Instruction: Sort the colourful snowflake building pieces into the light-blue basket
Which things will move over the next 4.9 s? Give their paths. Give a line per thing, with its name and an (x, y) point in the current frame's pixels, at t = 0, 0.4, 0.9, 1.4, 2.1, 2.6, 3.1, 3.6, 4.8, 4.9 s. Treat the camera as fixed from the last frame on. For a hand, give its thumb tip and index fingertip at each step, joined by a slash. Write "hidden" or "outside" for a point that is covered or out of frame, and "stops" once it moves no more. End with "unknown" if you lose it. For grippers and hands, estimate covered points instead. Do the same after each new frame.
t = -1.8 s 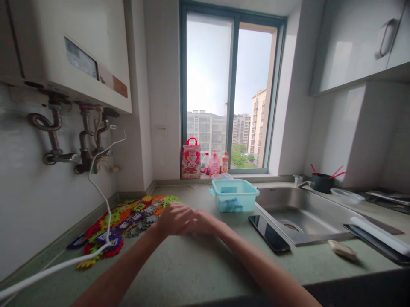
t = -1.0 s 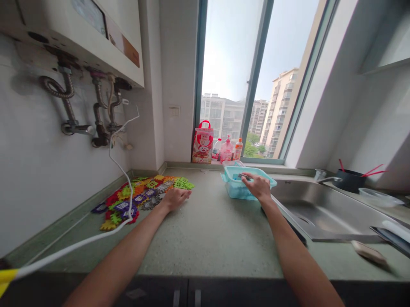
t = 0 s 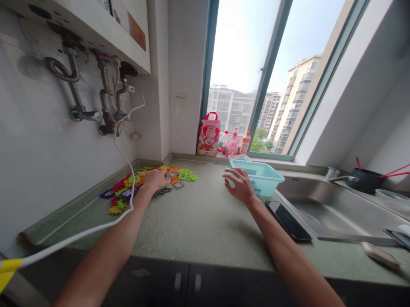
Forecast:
grey snowflake pieces: (165, 189) (165, 189) (170, 182) (199, 194) (204, 198) (206, 199) (203, 195) (205, 196) (210, 201) (212, 195)
left hand: (170, 180)/(166, 178) (172, 182)/(170, 175) (170, 191)/(170, 184) (202, 203)/(202, 193) (193, 203)/(195, 189) (197, 203)/(199, 187) (200, 203)/(205, 187) (200, 203)/(205, 187) (183, 180)/(181, 179) (184, 181)/(180, 180)
right hand: (227, 179)/(222, 178) (220, 186)/(215, 185) (221, 187)/(216, 188) (211, 196)/(207, 193) (210, 207)/(207, 194) (213, 206)/(208, 199) (208, 199)/(207, 195) (209, 202)/(207, 195) (205, 204)/(203, 197) (207, 199)/(205, 192)

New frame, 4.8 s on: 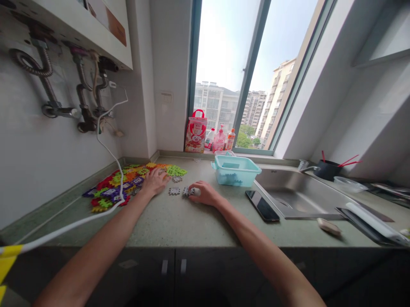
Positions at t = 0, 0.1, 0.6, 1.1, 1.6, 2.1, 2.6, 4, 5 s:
grey snowflake pieces: (190, 192) (191, 187) (233, 163) hidden hidden hidden hidden hidden hidden
grey snowflake piece: (174, 191) (174, 191) (174, 191) (174, 191) (174, 191) (174, 191) (174, 191) (184, 187) (178, 184)
grey snowflake pieces: (177, 179) (177, 179) (177, 179) (177, 179) (177, 179) (190, 190) (199, 187) (196, 186) (200, 187)
left hand: (170, 177)/(167, 175) (170, 178)/(167, 177) (172, 175)/(173, 168) (175, 182)/(180, 180) (152, 198)/(150, 190) (181, 205)/(185, 194) (186, 186)/(191, 183) (189, 199)/(189, 193) (179, 191)/(183, 184)
right hand: (190, 198)/(188, 192) (192, 193)/(190, 186) (232, 165)/(234, 162) (220, 168)/(219, 163) (191, 191)/(189, 180) (188, 196)/(186, 190) (198, 186)/(195, 184) (204, 190)/(199, 185) (202, 193)/(199, 188)

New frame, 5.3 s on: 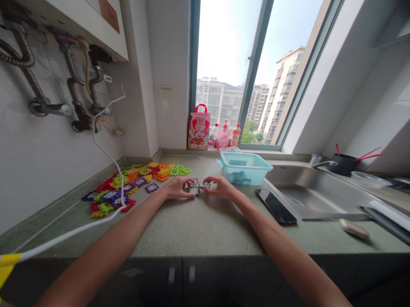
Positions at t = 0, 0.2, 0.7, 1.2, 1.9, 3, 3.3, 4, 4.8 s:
grey snowflake piece: (193, 190) (191, 189) (193, 193) (195, 184) (205, 179) hidden hidden hidden hidden
grey snowflake pieces: (204, 185) (202, 187) (200, 190) (203, 179) (208, 175) hidden hidden hidden hidden
grey snowflake piece: (193, 181) (193, 181) (192, 182) (198, 190) (208, 177) hidden hidden hidden hidden
green snowflake pieces: (180, 171) (180, 171) (180, 171) (180, 171) (180, 171) (180, 171) (180, 171) (182, 172) (194, 175)
left hand: (194, 197)/(195, 184) (195, 196)/(197, 181) (189, 185)/(190, 183) (194, 194)/(198, 181) (189, 179)/(192, 174) (190, 179)/(192, 180) (180, 176)/(177, 170) (180, 180)/(181, 173) (197, 179)/(194, 171)
right hand: (206, 191)/(203, 185) (201, 193)/(198, 186) (199, 198)/(195, 190) (203, 187)/(202, 179) (209, 180)/(206, 173) (206, 184)/(202, 179) (205, 188)/(202, 180) (206, 190)/(202, 180) (205, 181)/(204, 174)

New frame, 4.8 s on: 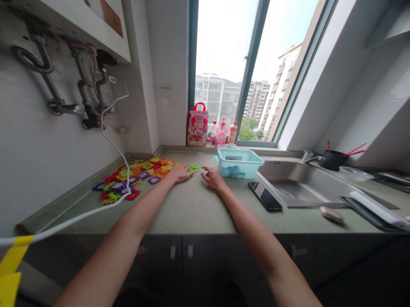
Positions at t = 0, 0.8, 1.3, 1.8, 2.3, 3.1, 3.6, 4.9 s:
green snowflake pieces: (193, 169) (199, 177) (201, 179) (202, 179) (203, 175) (204, 175) (201, 168) (195, 180)
green snowflake pieces: hidden (186, 183) (184, 183) (187, 183) (187, 183) (191, 186) (194, 179) (194, 182)
left hand: (195, 173)/(193, 166) (187, 177)/(194, 175) (179, 177)/(184, 173) (183, 180)/(189, 178) (187, 180)/(185, 179) (189, 187)/(189, 183) (192, 182)/(195, 179) (189, 181)/(192, 174)
right hand: (202, 174)/(202, 168) (206, 174)/(201, 173) (210, 179)/(202, 177) (210, 185)/(206, 182) (208, 178)/(205, 174) (204, 179)/(204, 175) (204, 173)/(201, 168) (196, 185)/(195, 180)

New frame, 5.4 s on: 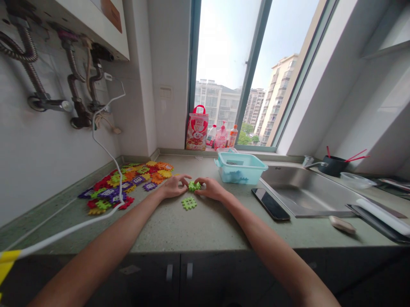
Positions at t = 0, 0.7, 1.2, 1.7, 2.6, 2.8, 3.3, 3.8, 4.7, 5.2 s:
green snowflake pieces: (195, 186) (247, 153) (249, 164) hidden hidden hidden hidden hidden hidden hidden
green snowflake pieces: (193, 188) (247, 154) (249, 164) hidden hidden hidden hidden hidden hidden hidden
green snowflake piece: (189, 203) (189, 203) (189, 203) (189, 203) (199, 187) (198, 186) (198, 184) (198, 184) (202, 183) (205, 180)
green snowflake piece: hidden hidden hidden hidden hidden hidden hidden hidden (172, 173) (197, 189)
pile of colourful snowflake pieces: (124, 185) (124, 185) (124, 185) (124, 185) (124, 185) (124, 185) (135, 177) (160, 177) (148, 181) (148, 181)
left hand: (187, 188)/(192, 179) (186, 184)/(188, 177) (186, 185)/(189, 179) (182, 182)/(183, 175) (130, 162)/(130, 160) (132, 167)/(129, 162) (144, 171)/(140, 165) (172, 174)/(168, 171) (175, 175)/(176, 172) (197, 192)/(197, 191)
right hand: (195, 193)/(194, 186) (245, 158)/(250, 152) (244, 164)/(247, 163) (202, 182)/(199, 177) (198, 190)/(197, 187) (196, 189)/(197, 185) (196, 188)/(196, 185) (197, 189)/(197, 184) (198, 188)/(197, 184) (204, 182)/(204, 178)

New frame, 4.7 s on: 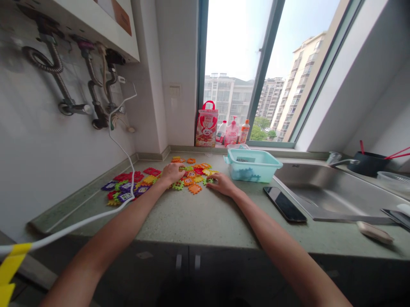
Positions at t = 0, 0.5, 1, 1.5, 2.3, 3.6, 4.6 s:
green snowflake piece: (211, 180) (214, 177) (211, 183) (207, 188) (206, 188) (248, 153) hidden
green snowflake piece: (181, 170) (205, 186) (206, 190) (205, 189) (204, 188) (248, 154) hidden
left hand: (185, 171)/(185, 168) (206, 188)/(206, 187) (205, 196)/(203, 190) (201, 194)/(203, 185) (201, 194)/(203, 184) (173, 174)/(169, 171) (162, 179)/(162, 175)
right hand: (207, 185)/(206, 181) (213, 179)/(213, 175) (209, 186)/(209, 182) (208, 193)/(207, 187) (208, 194)/(203, 187) (246, 157)/(247, 151) (226, 167)/(222, 163)

